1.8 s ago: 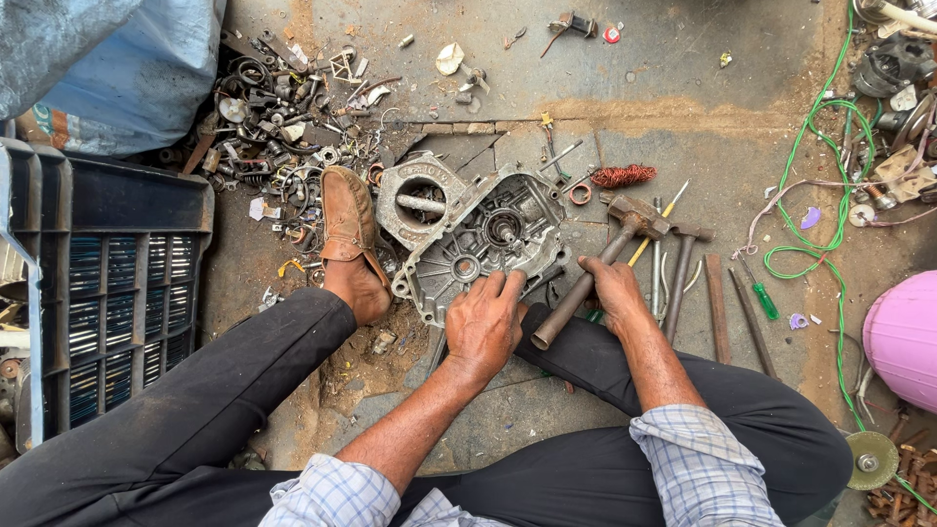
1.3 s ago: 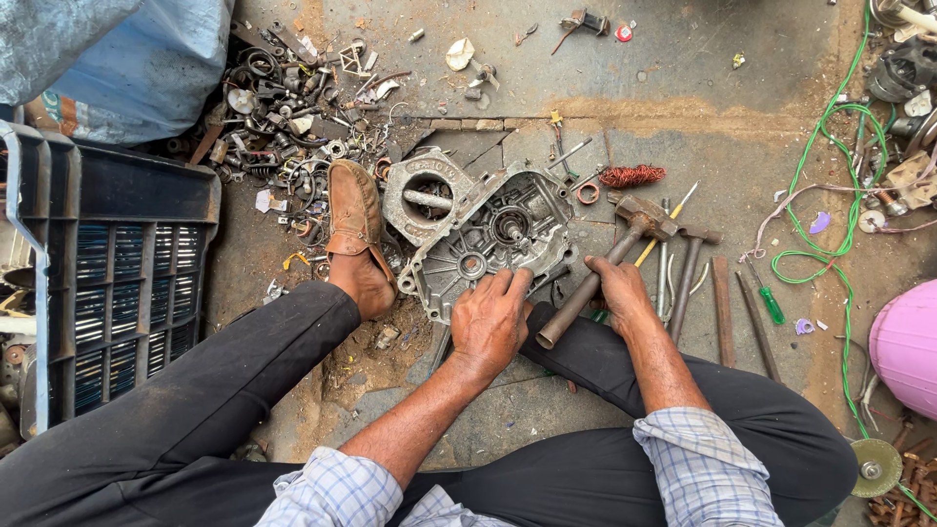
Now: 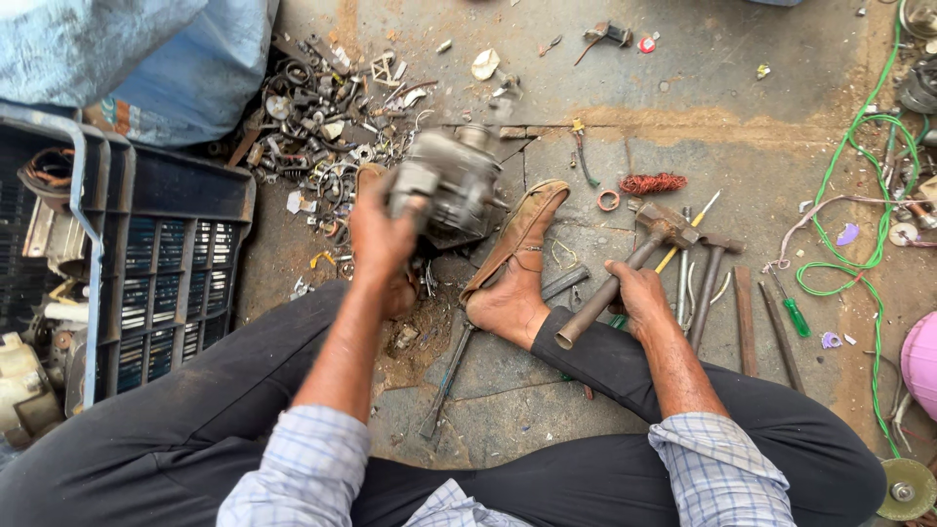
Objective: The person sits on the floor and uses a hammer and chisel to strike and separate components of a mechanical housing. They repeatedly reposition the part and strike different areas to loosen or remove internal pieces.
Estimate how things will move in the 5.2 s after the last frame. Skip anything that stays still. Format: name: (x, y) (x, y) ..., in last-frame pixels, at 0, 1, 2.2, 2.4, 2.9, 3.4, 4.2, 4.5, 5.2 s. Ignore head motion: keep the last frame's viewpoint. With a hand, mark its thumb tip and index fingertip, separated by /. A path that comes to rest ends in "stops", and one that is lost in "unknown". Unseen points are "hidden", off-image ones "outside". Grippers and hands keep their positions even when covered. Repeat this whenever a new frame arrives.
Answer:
grey metal engine housing: (447, 186) (421, 176) (420, 185) (424, 199) (433, 206) (425, 214) stops
long steel chisel: (448, 378) (448, 378) (448, 378) (448, 378) (448, 378) (448, 378) (446, 381) (448, 364) (382, 160)
left hand: (420, 206)/(398, 170) (410, 202)/(381, 166) (417, 201)/(391, 177) (422, 227)/(376, 195) (430, 238)/(381, 204) (389, 276)/(375, 272) (463, 368)/(453, 345) (473, 336)/(476, 338) (394, 118)/(382, 147)

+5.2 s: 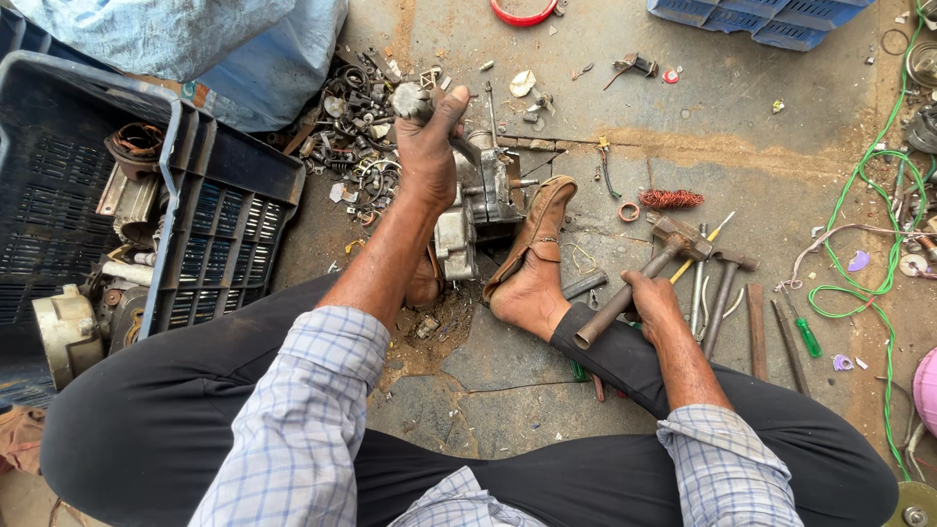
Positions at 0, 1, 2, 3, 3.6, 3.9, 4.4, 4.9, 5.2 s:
large metal-handled hammer: (641, 277) (656, 300) (718, 133) (611, 256) (657, 286) (643, 286) (644, 300) (637, 324) (636, 328)
long steel chisel: (444, 132) (464, 124) (478, 127) (462, 125) (501, 219) (432, 254) (440, 249) (453, 260) (441, 257)
left hand: (461, 93)/(447, 118) (498, 78)/(492, 116) (524, 100)/(508, 115) (507, 93)/(497, 113) (541, 212)/(522, 211) (459, 212)/(432, 216) (482, 234)/(431, 221) (480, 249)/(438, 241) (469, 253)/(432, 243)
right hand: (626, 274)/(627, 290) (647, 279)/(643, 284) (700, 221)/(653, 209) (595, 266)/(599, 285) (631, 290)/(632, 284) (622, 295)/(625, 288) (625, 297)/(626, 291) (619, 308)/(620, 301) (617, 309)/(617, 305)

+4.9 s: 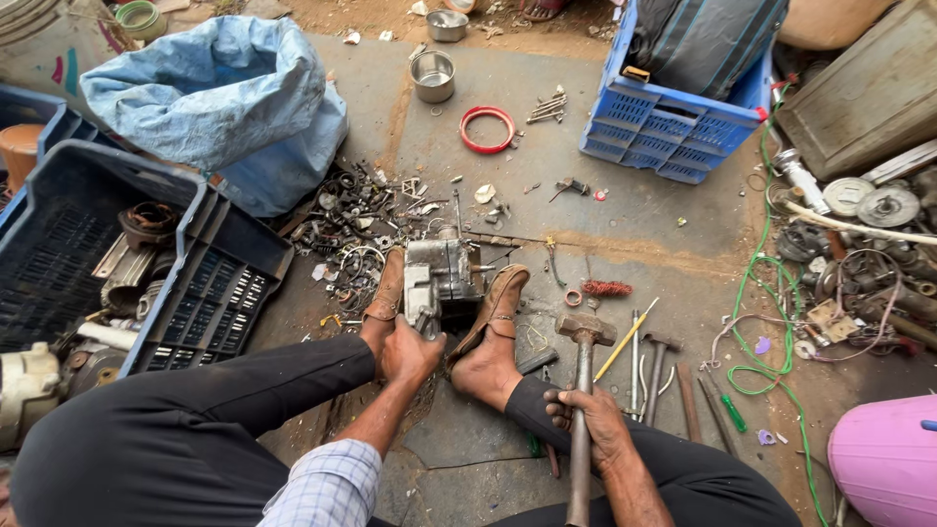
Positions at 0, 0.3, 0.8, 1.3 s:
long steel chisel: (420, 346) (410, 342) (410, 354) (386, 273)
left hand: (445, 336)/(407, 328) (435, 339)/(402, 329) (440, 343)/(396, 335) (419, 253)/(403, 270)

